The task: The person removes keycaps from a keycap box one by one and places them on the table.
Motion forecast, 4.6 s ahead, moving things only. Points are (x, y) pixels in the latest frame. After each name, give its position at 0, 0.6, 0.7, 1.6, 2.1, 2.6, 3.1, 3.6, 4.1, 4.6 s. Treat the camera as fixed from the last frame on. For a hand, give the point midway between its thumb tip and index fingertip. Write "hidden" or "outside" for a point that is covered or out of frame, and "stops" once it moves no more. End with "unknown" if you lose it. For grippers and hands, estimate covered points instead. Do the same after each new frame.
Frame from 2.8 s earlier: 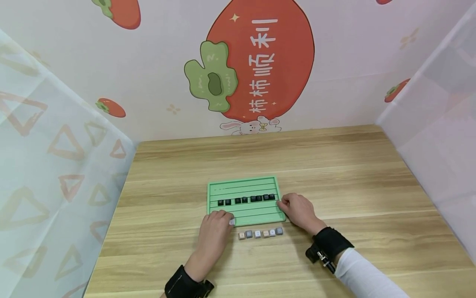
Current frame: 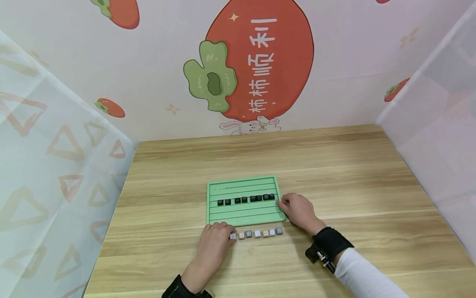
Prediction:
left hand: (231, 239) (232, 236) (232, 235) (233, 226) (234, 222) (236, 217) (240, 212) (245, 208) (247, 205) (252, 203)

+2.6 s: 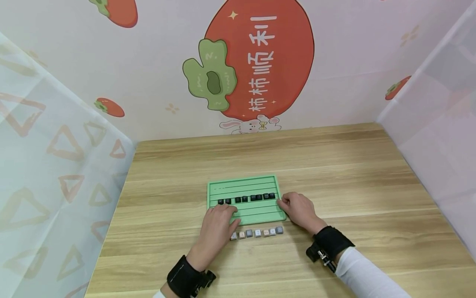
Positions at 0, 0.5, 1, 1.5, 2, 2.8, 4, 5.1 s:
left hand: (236, 217) (241, 212) (245, 208) (248, 204) (252, 203) (261, 199) (270, 195) (270, 197)

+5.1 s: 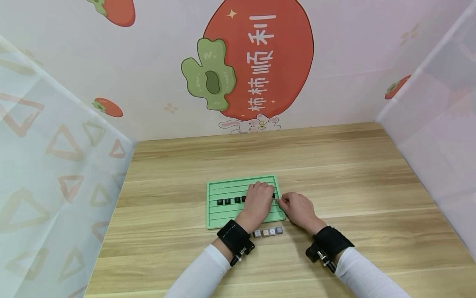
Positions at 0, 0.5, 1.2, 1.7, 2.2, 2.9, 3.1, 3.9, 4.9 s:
black keycap: (273, 195) (273, 194) (273, 201) (273, 207) (274, 213) (279, 224) (282, 228) (286, 239) (286, 240)
left hand: (269, 197) (270, 197) (270, 203) (271, 208) (272, 216) (277, 227) (279, 229) (281, 239) (282, 241)

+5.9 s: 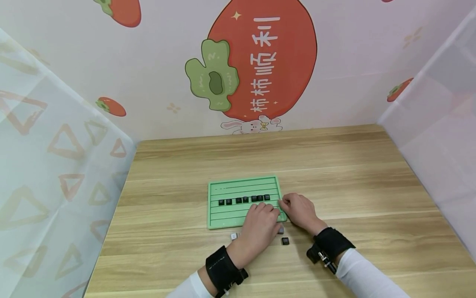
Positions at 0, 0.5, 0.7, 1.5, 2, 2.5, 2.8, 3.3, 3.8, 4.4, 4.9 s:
left hand: (277, 222) (275, 212) (273, 209) (265, 199) (266, 198) (265, 198) (265, 199) (267, 198) (266, 199) (265, 204) (265, 208)

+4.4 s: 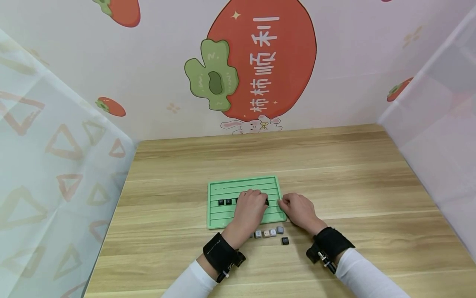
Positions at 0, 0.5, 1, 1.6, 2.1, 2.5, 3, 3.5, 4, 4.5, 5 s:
black keycap: (267, 202) (267, 205) (268, 210) (271, 215) (273, 221) (275, 225) (277, 231) (278, 236) (278, 238) stops
left hand: (264, 204) (265, 208) (267, 213) (268, 218) (270, 224) (271, 229) (274, 233) (274, 238) stops

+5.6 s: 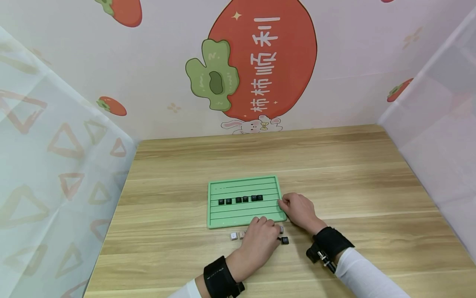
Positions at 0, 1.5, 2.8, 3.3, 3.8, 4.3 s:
left hand: (276, 240) (270, 211) (261, 201) stops

